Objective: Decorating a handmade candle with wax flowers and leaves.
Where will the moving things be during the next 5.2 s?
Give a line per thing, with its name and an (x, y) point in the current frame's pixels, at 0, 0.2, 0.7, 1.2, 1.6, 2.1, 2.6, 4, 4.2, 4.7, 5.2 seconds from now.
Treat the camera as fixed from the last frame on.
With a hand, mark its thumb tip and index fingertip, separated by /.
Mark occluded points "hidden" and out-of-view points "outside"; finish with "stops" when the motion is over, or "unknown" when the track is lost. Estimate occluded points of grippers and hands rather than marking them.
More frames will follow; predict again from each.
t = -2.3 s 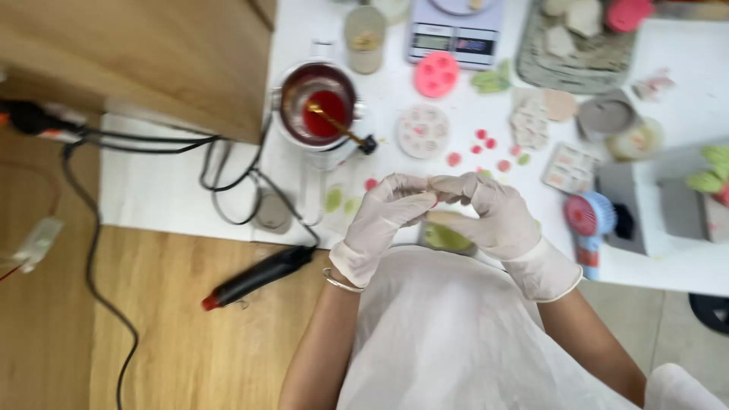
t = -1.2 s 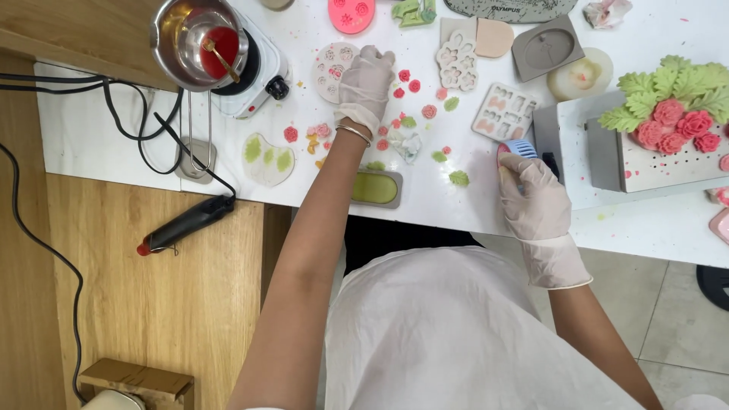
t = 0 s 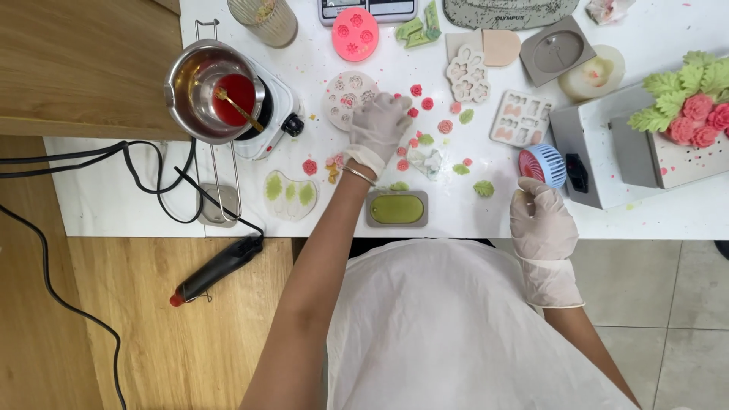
blue and pink handheld fan: (542, 171) (542, 171) (542, 171) (542, 171) (542, 171) (542, 171) (542, 171) (542, 171) (542, 171) (542, 171) (550, 192)
red wax flower: (412, 113) (412, 113) (393, 116) (364, 120) (236, 121) (165, 127) (165, 119) (172, 113) (144, 128) (148, 151) (368, 176)
left hand: (408, 120)/(408, 104) (416, 122)/(415, 105) (411, 120)/(406, 102) (351, 116)/(357, 104) (230, 129)/(236, 108) (165, 132)/(170, 118) (153, 127)/(157, 115) (164, 124)/(173, 105) (132, 133)/(142, 119) (132, 153)/(141, 146) (352, 169)/(369, 158)
right hand: (519, 193)/(523, 183) (510, 193)/(515, 186) (504, 190)/(510, 181) (388, 141)/(394, 116) (258, 123)/(261, 119) (171, 115)/(170, 124) (186, 104)/(191, 112) (189, 103)/(191, 108) (176, 120)/(156, 106) (450, 193)/(464, 169) (538, 225)/(560, 230)

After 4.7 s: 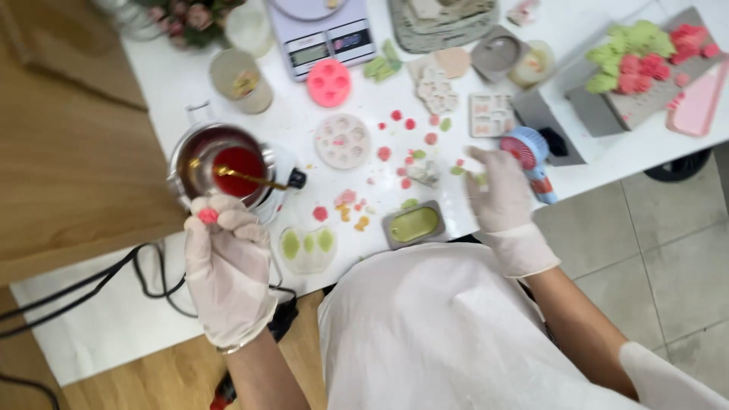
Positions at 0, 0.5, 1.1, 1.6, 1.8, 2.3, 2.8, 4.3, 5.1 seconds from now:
blue and pink handheld fan: (529, 157) (532, 157) outside outside outside outside (726, 100) (696, 115) (556, 116)
red wax flower: (208, 215) (378, 180) (510, 160) (595, 172) (591, 162) (499, 146) (459, 120) (486, 135) (486, 135)
left hand: (191, 223)/(198, 213) (402, 173)/(410, 160) (575, 154)/(573, 144) (691, 153)/(685, 150) (676, 148)/(673, 142) (539, 139)/(535, 133) (491, 120)/(485, 112) (550, 146)/(543, 99) (618, 158)/(587, 143)
right hand: (466, 178)/(473, 152) (532, 187)/(550, 185) outside outside outside outside (694, 121)/(675, 127) (685, 145)/(681, 142) (548, 166)/(529, 160)

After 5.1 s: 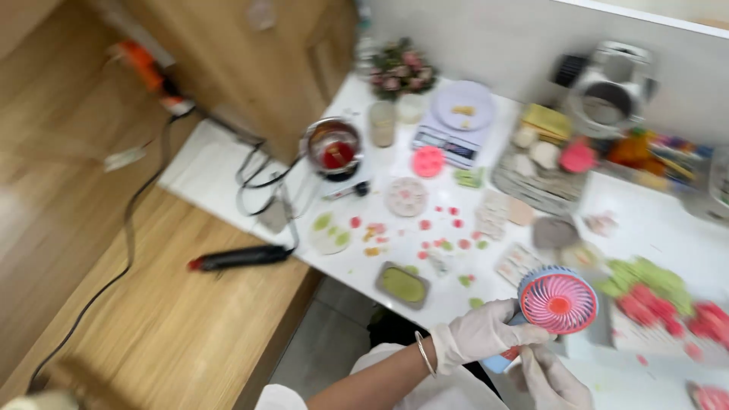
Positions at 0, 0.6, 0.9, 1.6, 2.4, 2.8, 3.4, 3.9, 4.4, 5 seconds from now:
blue and pink handheld fan: (547, 311) (454, 291) (559, 353) outside outside outside outside outside outside outside
left hand: (542, 337)/(539, 325) (466, 310)/(465, 314) (584, 383)/(571, 375) outside outside outside outside outside outside outside
right hand: (528, 366)/(521, 355) (564, 301)/(554, 300) (647, 340)/(633, 338) (723, 392)/(704, 388) outside outside outside outside outside outside

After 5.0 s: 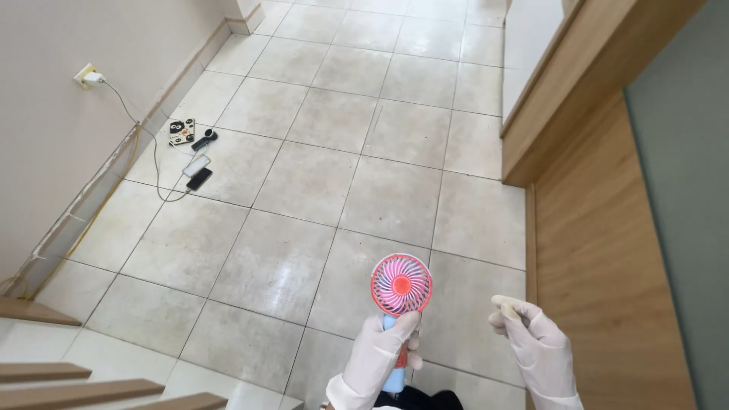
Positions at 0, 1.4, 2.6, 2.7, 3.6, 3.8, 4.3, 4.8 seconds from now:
blue and pink handheld fan: (400, 301) (396, 17) outside outside outside outside (587, 4) (587, 15)
left hand: (413, 315)/(416, 330) (404, 18)/(403, 24) outside outside outside outside/(570, 1) (586, 4)/(579, 7) (583, 13)/(578, 15)
right hand: (506, 311)/(499, 301) (475, 6)/(471, 11) outside outside (578, 20)/(573, 27) (566, 45)/(563, 53) (561, 53)/(560, 61) (555, 46)/(553, 55)

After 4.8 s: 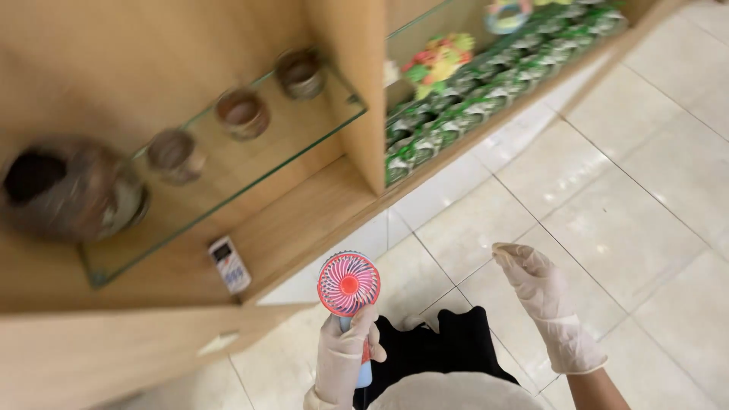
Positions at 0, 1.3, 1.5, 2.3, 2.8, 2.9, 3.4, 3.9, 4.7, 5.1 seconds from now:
blue and pink handheld fan: (350, 301) outside (536, 380) (704, 200) outside outside outside outside outside outside
left hand: (368, 309)/(372, 319) outside (570, 402)/outside outside outside outside outside outside outside outside
right hand: (506, 254)/(497, 247) outside outside outside outside outside outside outside outside outside

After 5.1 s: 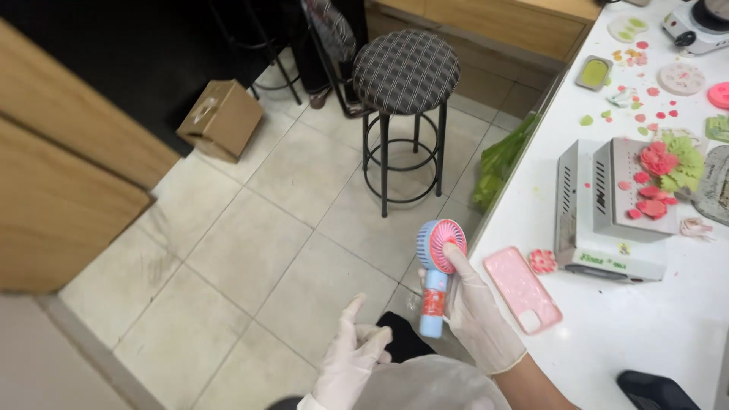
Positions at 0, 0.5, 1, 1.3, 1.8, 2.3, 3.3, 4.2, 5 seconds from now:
blue and pink handheld fan: (439, 264) (445, 179) (459, 196) (497, 220) (510, 211) (522, 215) stops
white desk drawer: hidden (488, 137) (488, 137) (488, 137) (485, 146) (480, 165) (447, 120) (448, 130) (448, 130)
white charger with cable: hidden hidden hidden hidden hidden hidden (443, 166) (447, 142) (433, 193)
clear plastic bag: hidden hidden hidden hidden hidden hidden (479, 93) (479, 93) (480, 127)
left hand: (385, 335)/(359, 299) (339, 153)/(341, 141) (445, 147)/(442, 151) (468, 162)/(466, 185) (475, 151)/(472, 180) (464, 191)/(479, 192) (457, 128)/(464, 129) (453, 155)/(447, 162) (490, 129)/(490, 133)
right hand: (448, 250)/(434, 246) (445, 147)/(437, 160) (447, 170)/(462, 179) (488, 195)/(506, 206) (504, 188)/(537, 205) (497, 161)/(523, 161) (411, 169)/(429, 158) (420, 187)/(434, 184) (418, 204)/(419, 203)

